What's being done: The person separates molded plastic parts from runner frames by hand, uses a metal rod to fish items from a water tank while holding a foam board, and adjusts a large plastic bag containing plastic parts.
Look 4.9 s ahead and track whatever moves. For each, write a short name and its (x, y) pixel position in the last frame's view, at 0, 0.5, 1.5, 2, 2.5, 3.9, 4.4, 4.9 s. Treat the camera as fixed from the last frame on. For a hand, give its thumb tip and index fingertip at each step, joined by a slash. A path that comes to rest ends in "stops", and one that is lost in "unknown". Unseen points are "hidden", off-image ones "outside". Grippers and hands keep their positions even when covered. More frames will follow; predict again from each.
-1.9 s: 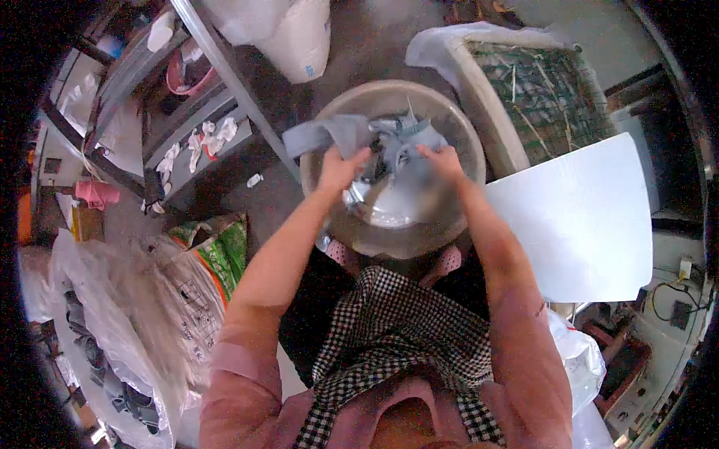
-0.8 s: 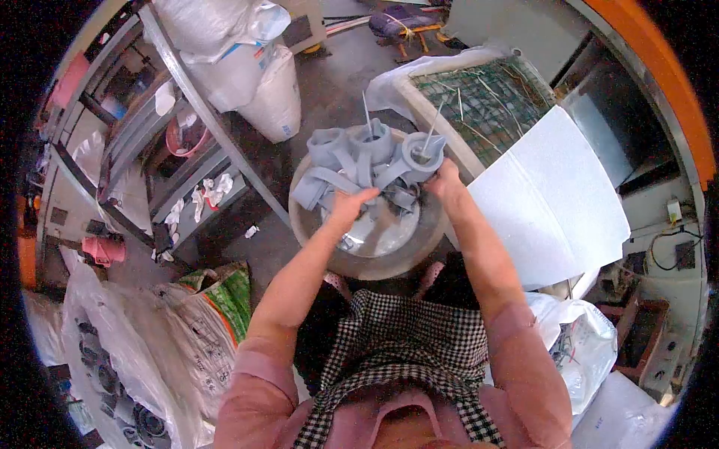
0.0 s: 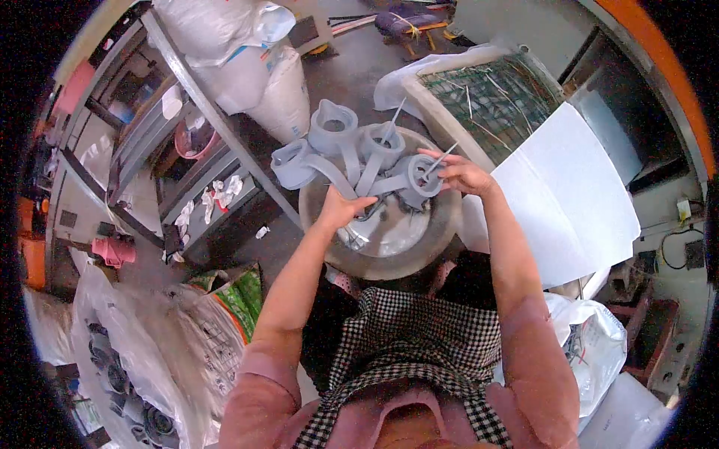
bunch of gray plastic jug tops with handles: (357, 157) (357, 164) (378, 177) (373, 177) (268, 216) hidden hidden hidden
white foam board: (558, 202) (558, 202) (558, 202) (558, 202) (558, 202) (532, 221) (504, 230) (518, 220)
long metal rod: hidden hidden hidden hidden hidden (605, 241) (561, 206) (654, 321)
left hand: (376, 201)/(366, 178) (378, 205)/(369, 182) (387, 231)/(386, 200) (386, 221)/(384, 196) (311, 213)/(297, 211) (599, 236)/(624, 226) (587, 267)/(594, 263) (592, 259)/(599, 260)
right hand: (438, 172)/(421, 153) (413, 192)/(406, 178) (409, 177)/(409, 155) (429, 169)/(444, 137) (416, 174)/(415, 164) (620, 263)/(613, 261) (582, 284)/(581, 284) (666, 358)/(668, 355)

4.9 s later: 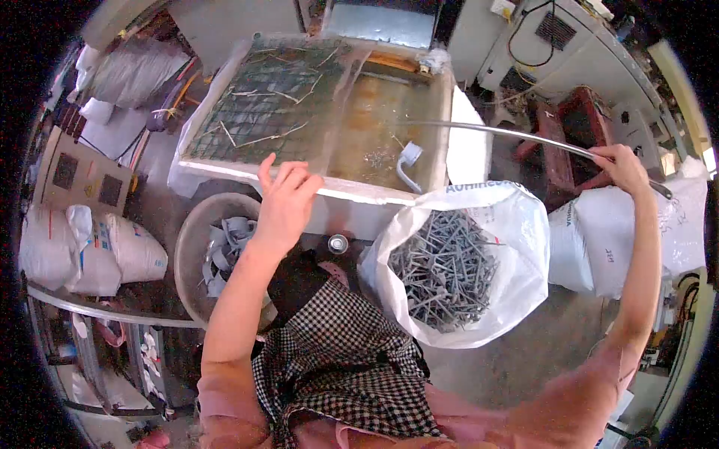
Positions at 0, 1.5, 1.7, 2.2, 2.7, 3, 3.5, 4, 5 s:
white foam board: (309, 191) (303, 183) (306, 186) (301, 180) (320, 148) stops
long metal rod: (534, 137) (388, 119) (372, 115) (379, 117) hidden hidden hidden hidden hidden
bunch of gray plastic jug tops with handles: hidden hidden hidden hidden hidden hidden hidden (218, 258) (191, 276)
left hand: (311, 193)/(316, 186) (311, 198)/(315, 190) (311, 199)/(314, 191) (317, 176)/(322, 156) (196, 298)/(177, 282) (216, 323)/(210, 319) (230, 293)/(227, 282) (211, 272)/(216, 273) (171, 280)/(177, 279)
right hand: (597, 158)/(597, 151) (439, 127)/(443, 124) (408, 121)/(410, 119) (429, 120)/(432, 117) (447, 78)/(443, 66) (226, 175)/(216, 168) (252, 249)/(239, 239) (227, 234)/(227, 222) (217, 259)/(220, 243)

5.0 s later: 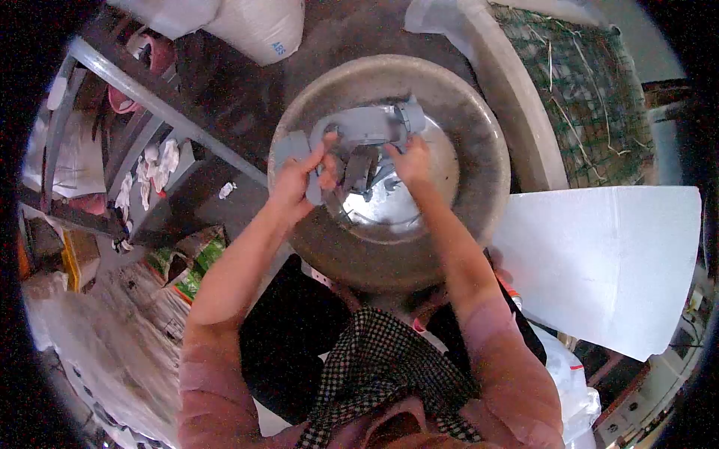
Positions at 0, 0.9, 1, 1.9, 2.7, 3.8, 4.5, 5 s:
bunch of gray plastic jug tops with handles: (343, 144) (373, 254) (365, 281) (401, 221) (417, 253) (413, 209) (195, 343) hidden
left hand: (323, 142)/(335, 148) (375, 318)/(391, 291) (391, 329)/(386, 299) (430, 344)/(428, 308) (431, 294)/(428, 266) (459, 273)/(455, 244) (275, 388)/(237, 346) (101, 434)/(100, 428)
right hand: (388, 150)/(410, 136) (473, 236)/(518, 188) (462, 298)/(507, 245) (434, 241)/(452, 207) (445, 345)/(506, 301) (500, 224)/(521, 207) (280, 444)/(257, 377) (411, 444)/(381, 398)

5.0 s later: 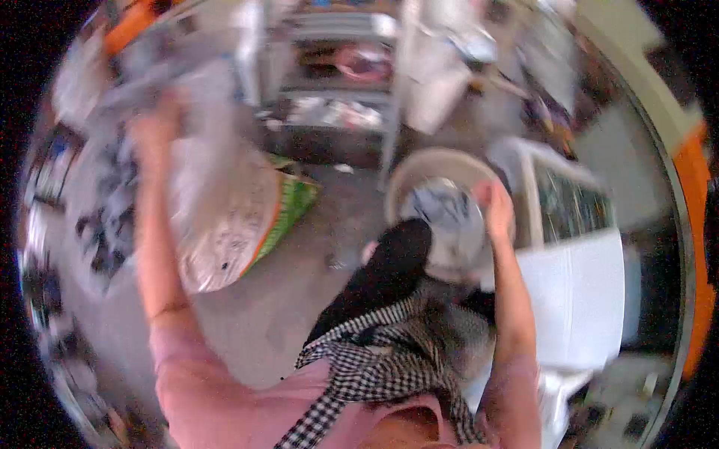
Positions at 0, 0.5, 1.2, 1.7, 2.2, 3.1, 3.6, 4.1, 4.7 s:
bunch of gray plastic jug tops with handles: (440, 208) (440, 208) (435, 191) (432, 190) (415, 185) (453, 183) (485, 167) (482, 160) (495, 156)
left hand: (186, 107)/(170, 114) (389, 177)/(393, 169) (454, 198)/(445, 201) (448, 205)/(440, 201) (422, 198)/(417, 194) (452, 185)/(438, 169) (487, 173)/(490, 174) (489, 176)/(484, 175) (479, 208)/(481, 194)
right hand: (497, 183)/(480, 185) (459, 223)/(464, 216) (454, 218)/(456, 221) (443, 198)/(454, 199) (468, 211)/(467, 214) (475, 192)/(481, 196) (488, 177)/(491, 175) (477, 178)/(490, 170) (507, 173)/(530, 156)

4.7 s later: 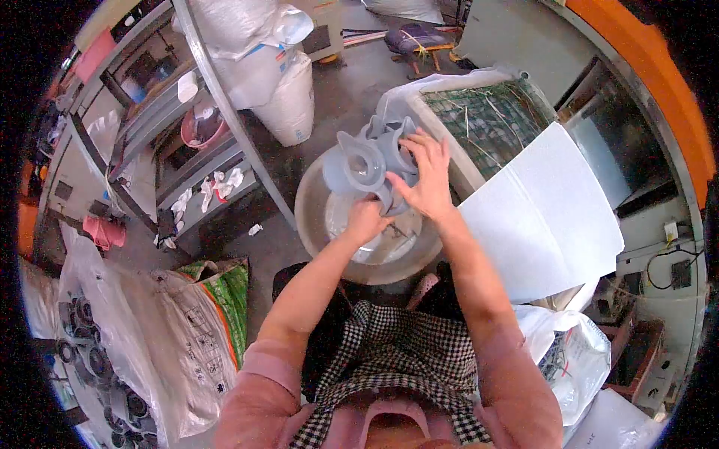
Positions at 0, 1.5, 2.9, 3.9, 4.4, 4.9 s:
bunch of gray plastic jug tops with handles: (368, 163) (379, 170) (291, 160) (353, 171) (356, 179) (338, 182)
left hand: (392, 218)/(387, 201) (397, 229)/(395, 208) (317, 175)/(307, 172) (376, 201)/(368, 184) (369, 183)/(366, 185) (371, 176)/(357, 179)
right hand: (392, 176)/(407, 139) (403, 194)/(403, 179) (387, 153)/(376, 162) (424, 181)/(432, 170) (425, 145)/(436, 135) (373, 178)/(361, 184)

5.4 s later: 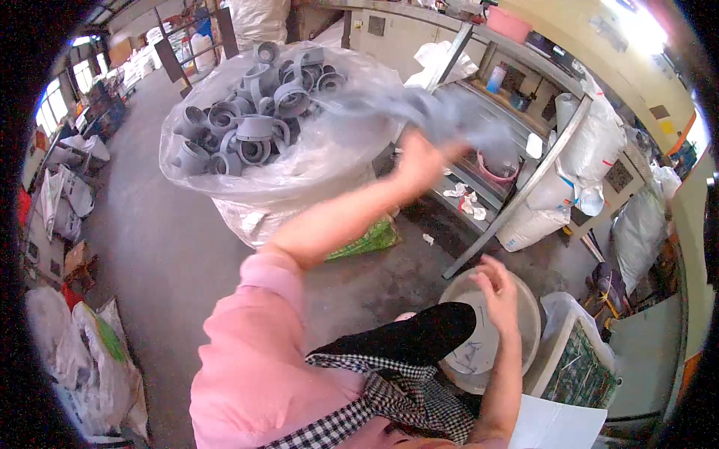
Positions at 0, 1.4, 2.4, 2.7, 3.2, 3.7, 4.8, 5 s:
white foam board: (556, 424) outside (527, 444) (526, 446) (531, 446) stops
left hand: (467, 145)/(454, 136) outside outside outside outside outside stops
right hand: (479, 277)/(485, 258) outside outside outside unknown

